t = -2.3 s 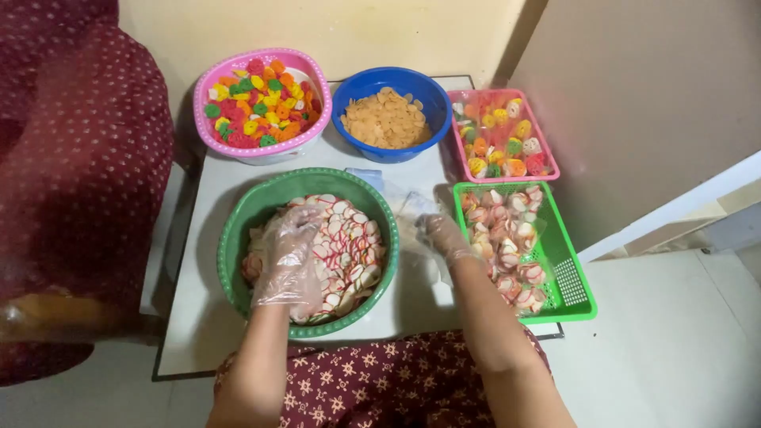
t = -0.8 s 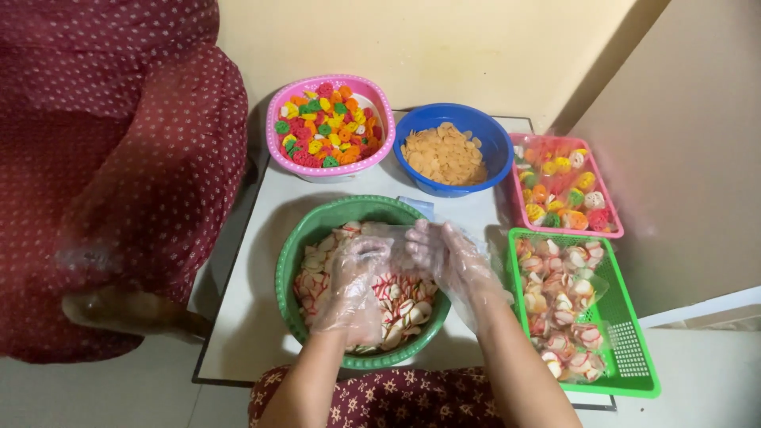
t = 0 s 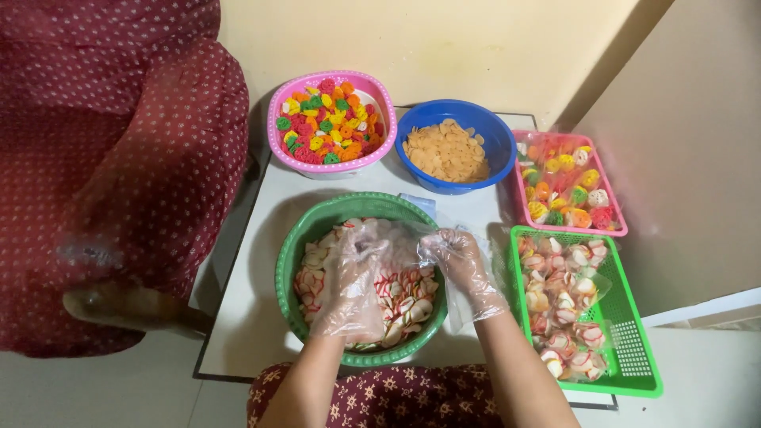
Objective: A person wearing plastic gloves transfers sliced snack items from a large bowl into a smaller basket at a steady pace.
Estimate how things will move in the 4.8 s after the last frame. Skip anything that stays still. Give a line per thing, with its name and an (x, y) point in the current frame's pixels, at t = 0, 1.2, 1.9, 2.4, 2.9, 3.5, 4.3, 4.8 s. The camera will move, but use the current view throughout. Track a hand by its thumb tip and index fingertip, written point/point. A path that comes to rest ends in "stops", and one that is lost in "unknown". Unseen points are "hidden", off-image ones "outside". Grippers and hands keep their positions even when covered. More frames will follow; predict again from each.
small clear plastic bag: (402, 244) (407, 257) (408, 259) (409, 251) (401, 251) (383, 247) (365, 247) (365, 247)
left hand: (383, 255)/(371, 227) (352, 257)/(394, 253) (417, 270)/(417, 267) (415, 256)/(404, 227) (409, 247)/(399, 249) (369, 235)/(381, 235) (365, 237)/(365, 241) (360, 236)/(366, 238)
right hand: (425, 244)/(427, 246) (433, 257)/(442, 245) (415, 284)/(416, 271) (416, 265)/(419, 259) (399, 248)/(404, 241) (402, 257)/(400, 245) (404, 308)/(413, 307) (409, 284)/(419, 304)

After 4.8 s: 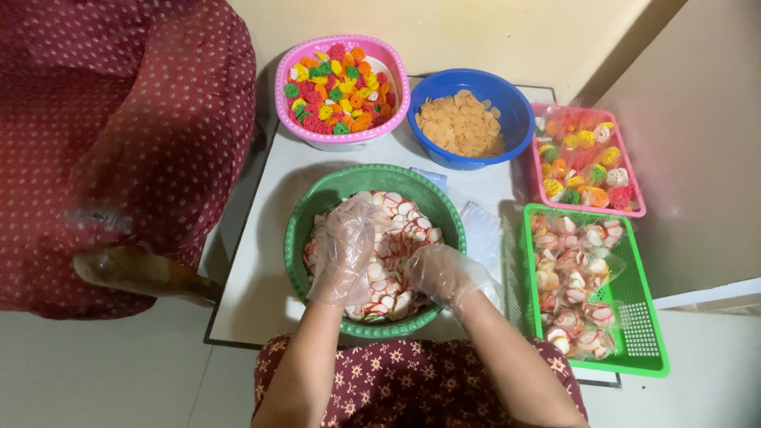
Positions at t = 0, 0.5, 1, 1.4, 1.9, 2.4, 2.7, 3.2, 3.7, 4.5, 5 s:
small clear plastic bag: (377, 222) (392, 227) (398, 232) (395, 230) (384, 226) (384, 224) (384, 226) (399, 231) (390, 228) (380, 225) (394, 230)
red-edged white cracker slices: (410, 269) (414, 231) (406, 211) (405, 211) hidden hidden hidden hidden hidden hidden hidden
left hand: (372, 211)/(378, 213) (396, 222)/(393, 229) (403, 228)/(400, 221) (402, 234)/(404, 223) (381, 224)/(387, 217) (380, 222)/(386, 213) (385, 222)/(393, 215) (399, 233)/(402, 229) (388, 224)/(392, 214) (379, 223)/(386, 214) (393, 230)/(394, 222)
right hand: (420, 261)/(430, 281) (423, 244)/(422, 228) (418, 231)/(418, 216) (415, 225)/(418, 209) (414, 259)/(420, 261) (426, 245)/(430, 256) (423, 249)/(425, 248) (410, 223)/(414, 213) (429, 228)/(424, 216) (433, 227)/(433, 246) (409, 224)/(411, 216)

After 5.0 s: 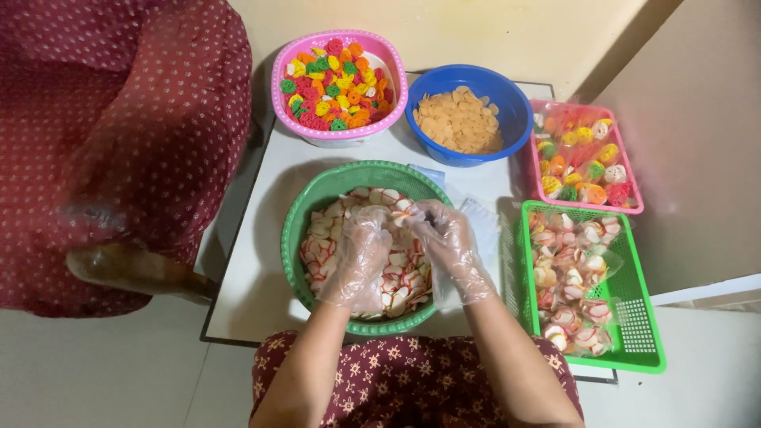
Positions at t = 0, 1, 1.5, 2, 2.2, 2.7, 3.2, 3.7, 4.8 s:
small clear plastic bag: (392, 228) (361, 218) (365, 220) (385, 227) (385, 227) (350, 215) (338, 217) (359, 222) (381, 229)
left hand: (391, 228)/(392, 219) (363, 204)/(368, 200) (366, 214)/(372, 206) (377, 232)/(388, 218) (382, 230)/(391, 211) (346, 211)/(352, 202) (342, 232)/(334, 226) (358, 220)/(366, 205) (385, 231)/(389, 217)
right hand: (408, 222)/(410, 214) (392, 285)/(390, 259) (403, 241)/(400, 254) (408, 222)/(412, 214) (405, 215)/(404, 208) (400, 260)/(403, 254) (371, 281)/(353, 267) (402, 270)/(397, 254) (408, 228)/(406, 218)

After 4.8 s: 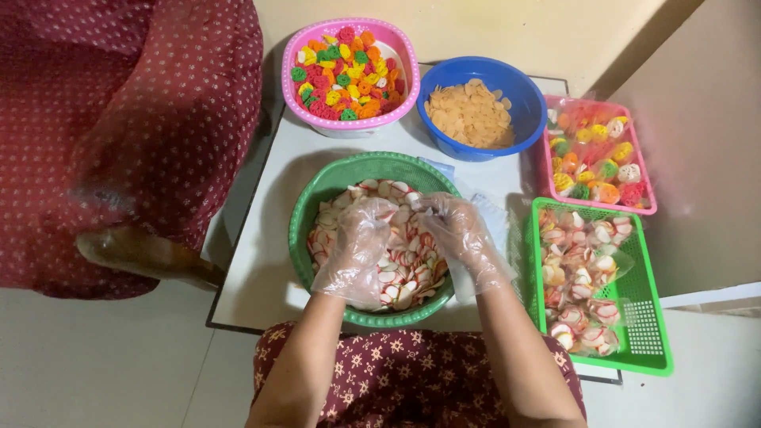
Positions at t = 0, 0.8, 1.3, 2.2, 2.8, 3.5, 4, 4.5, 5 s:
small clear plastic bag: (390, 221) (361, 211) (374, 218) (400, 226) (399, 219) (391, 217) (354, 201) (319, 200) (305, 202)
left hand: (394, 223)/(399, 210) (358, 202)/(368, 187) (372, 216)/(384, 201) (404, 228)/(408, 212) (371, 203)/(380, 212) (366, 205)/(376, 226) (326, 187)/(338, 217) (300, 198)/(298, 207) (285, 196)/(288, 205)
right hand: (418, 221)/(416, 211) (367, 263)/(374, 276) (403, 252)/(402, 240) (426, 206)/(429, 207) (412, 227)/(421, 224) (417, 231)/(422, 228) (425, 236)/(422, 228) (370, 257)/(360, 239) (351, 284)/(334, 276)

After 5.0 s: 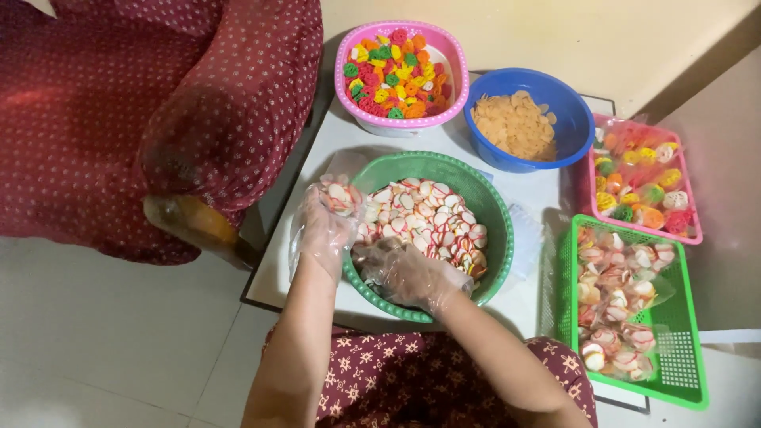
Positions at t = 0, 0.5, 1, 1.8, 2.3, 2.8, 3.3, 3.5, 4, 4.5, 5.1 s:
small clear plastic bag: (341, 190) (371, 197) (406, 206) (424, 220) (423, 219) (401, 205) (403, 208) (402, 214) (425, 223) (418, 218) (407, 214)
left hand: (322, 182)/(325, 191) (353, 185)/(352, 191) (395, 182)/(391, 190) (416, 207)/(414, 212) (414, 205)/(420, 209) (394, 179)/(399, 191) (392, 197)/(397, 192) (389, 181)/(401, 193) (402, 207)/(409, 216) (400, 199)/(411, 203) (386, 183)/(397, 189)
right hand: (377, 277)/(361, 267) (417, 253)/(408, 234) (457, 239)/(446, 231) (460, 207)/(461, 196) (446, 256)/(441, 223) (451, 233)/(454, 221) (418, 268)/(412, 253) (436, 263)/(436, 241) (466, 204)/(475, 192) (461, 230)/(457, 218) (444, 247)/(449, 249)

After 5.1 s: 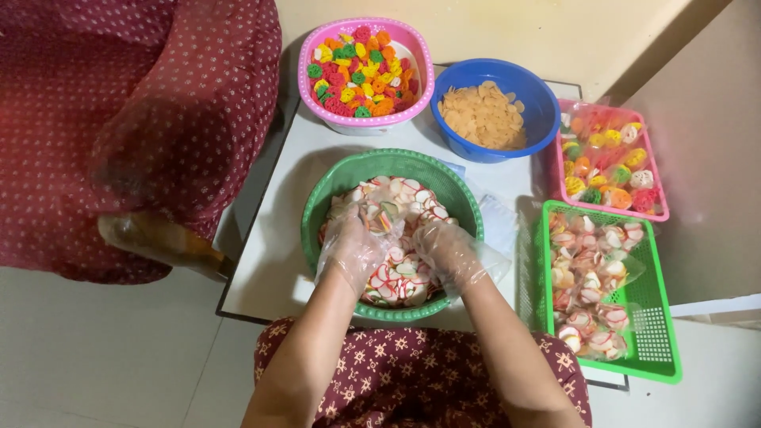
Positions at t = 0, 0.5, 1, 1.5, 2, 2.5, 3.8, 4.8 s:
small clear plastic bag: (383, 216) (393, 221) (407, 232) (378, 212) (371, 212) (384, 218) (366, 203) (386, 215)
left hand: (359, 187)/(370, 193) (366, 212)/(383, 208) (382, 216)/(397, 220) (375, 210)/(375, 201) (390, 228)/(365, 213) (364, 203)/(374, 206) (356, 205)/(356, 198) (364, 200)/(377, 198)
right hand: (424, 246)/(429, 248) (443, 219)/(447, 215) (432, 208)/(432, 202) (428, 228)/(426, 218) (410, 233)/(397, 217) (418, 210)/(427, 208) (419, 239)/(418, 243) (422, 215)/(428, 210)

